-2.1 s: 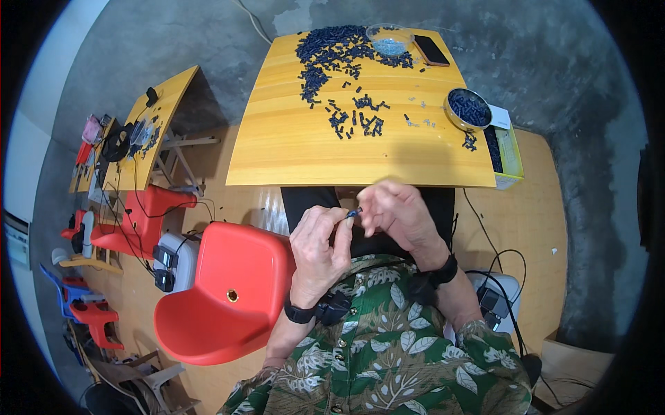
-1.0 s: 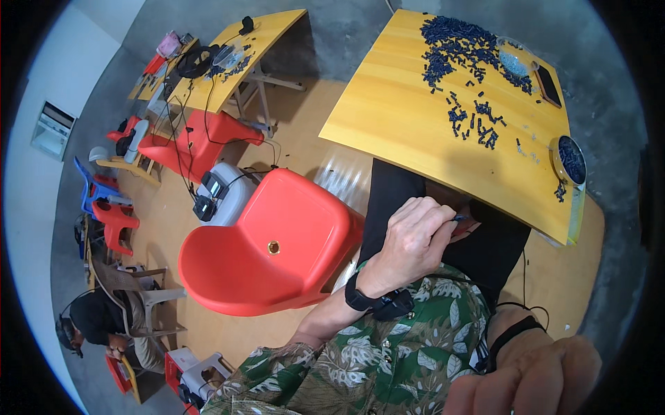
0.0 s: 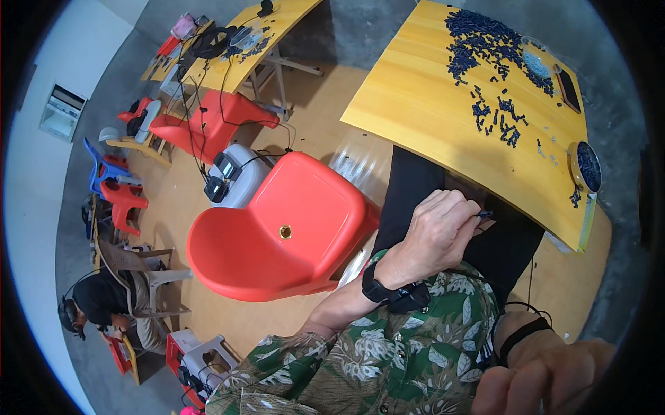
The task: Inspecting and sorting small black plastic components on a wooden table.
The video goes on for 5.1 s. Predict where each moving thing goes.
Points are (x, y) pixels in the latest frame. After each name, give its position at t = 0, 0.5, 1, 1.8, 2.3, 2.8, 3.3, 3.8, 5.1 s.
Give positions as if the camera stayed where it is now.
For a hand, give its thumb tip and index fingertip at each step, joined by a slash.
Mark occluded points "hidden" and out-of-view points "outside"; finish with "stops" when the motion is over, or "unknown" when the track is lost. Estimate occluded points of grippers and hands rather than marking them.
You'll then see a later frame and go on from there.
small dark blue plastic connector: (485, 215) (486, 214) (487, 214) (485, 212) (472, 203) (476, 209) (475, 210) (476, 209) (478, 216)

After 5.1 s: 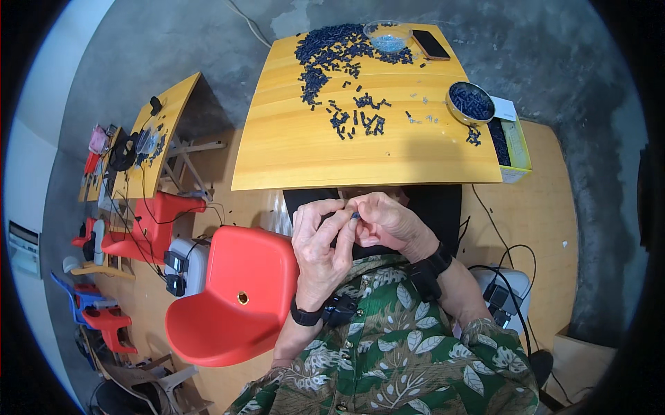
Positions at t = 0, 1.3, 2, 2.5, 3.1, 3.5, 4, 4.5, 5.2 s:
left hand: (348, 219)/(348, 210) (360, 230)/(356, 226) (339, 220)/(340, 209) (342, 204)/(338, 193) (345, 198)/(335, 181) (343, 200)/(335, 184) (341, 201)/(335, 187) (348, 216)/(351, 204) (345, 219)/(346, 212)
right hand: (361, 201)/(351, 221) (349, 223)/(337, 225) (441, 113)/(440, 114) (427, 111)/(427, 111) (387, 123)/(385, 120) (366, 113)/(371, 113) (367, 110)/(372, 106) (356, 199)/(355, 208) (346, 209)/(351, 209)

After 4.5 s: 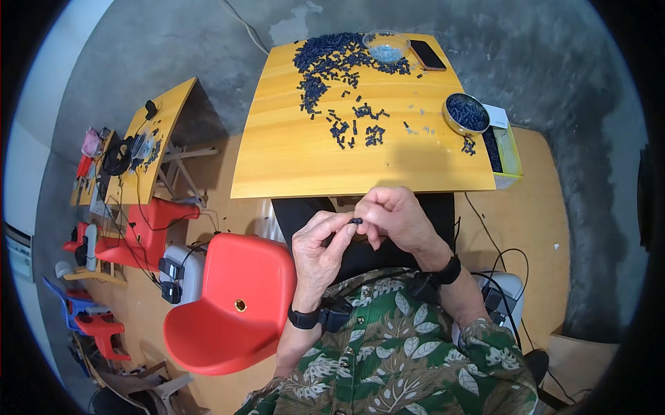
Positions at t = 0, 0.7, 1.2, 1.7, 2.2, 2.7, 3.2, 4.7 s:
tiny clear plastic insert: hidden hidden hidden hidden hidden (388, 195) (367, 225) hidden
right hand: (358, 209)/(357, 218) (349, 219)/(354, 219) (364, 208)/(365, 208) (426, 127)/(427, 127) (428, 123)/(429, 124) (396, 193)/(388, 192) (373, 219)/(368, 220) (381, 141)/(385, 140)

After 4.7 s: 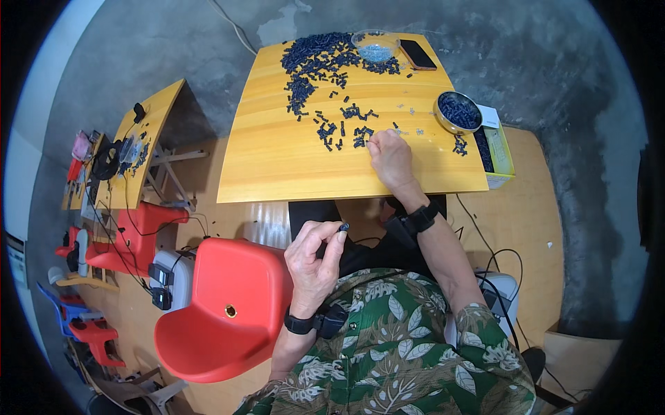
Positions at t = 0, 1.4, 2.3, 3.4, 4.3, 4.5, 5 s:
left hand: (342, 230)/(340, 226) (345, 236)/(342, 227) (346, 237)/(343, 232) (341, 234)/(339, 227) (346, 235)/(343, 230) (350, 236)/(348, 230) (356, 243)/(358, 236)
right hand: (370, 142)/(374, 141) (365, 219)/(360, 226) (361, 224)/(359, 230) (359, 216)/(353, 220) (365, 203)/(349, 219) (364, 215)/(343, 232) (359, 234)/(332, 235)

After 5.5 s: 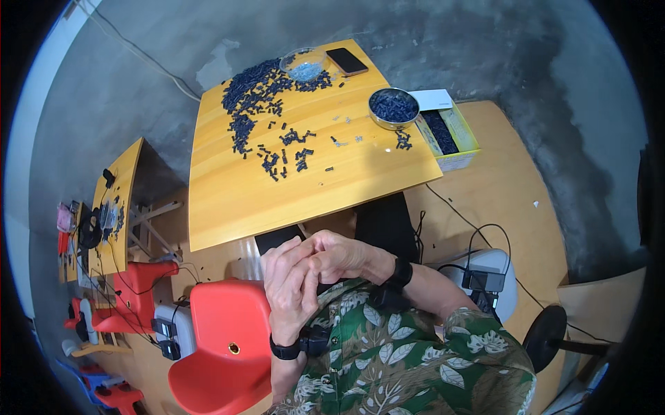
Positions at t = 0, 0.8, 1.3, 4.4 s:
right hand: (311, 262)/(292, 268) (295, 260)/(292, 268) (310, 249)/(293, 263) (289, 158)/(296, 154)

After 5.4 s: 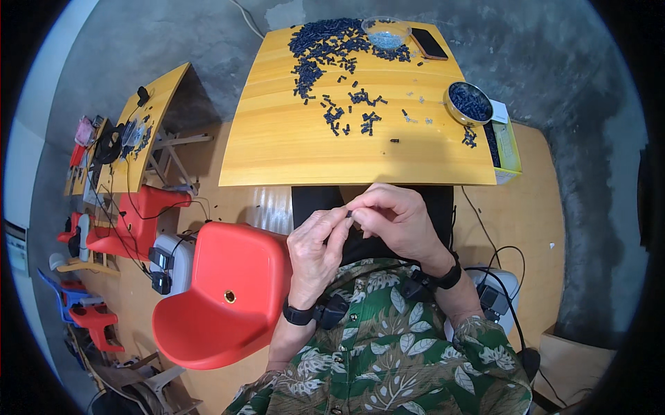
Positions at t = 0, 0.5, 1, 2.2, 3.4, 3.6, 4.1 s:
right hand: (359, 212)/(352, 210) (359, 216)/(350, 208) (355, 208)/(346, 207) (367, 188)/(368, 192) (416, 100)/(416, 95) (407, 99)/(412, 87) (395, 101)/(409, 83)

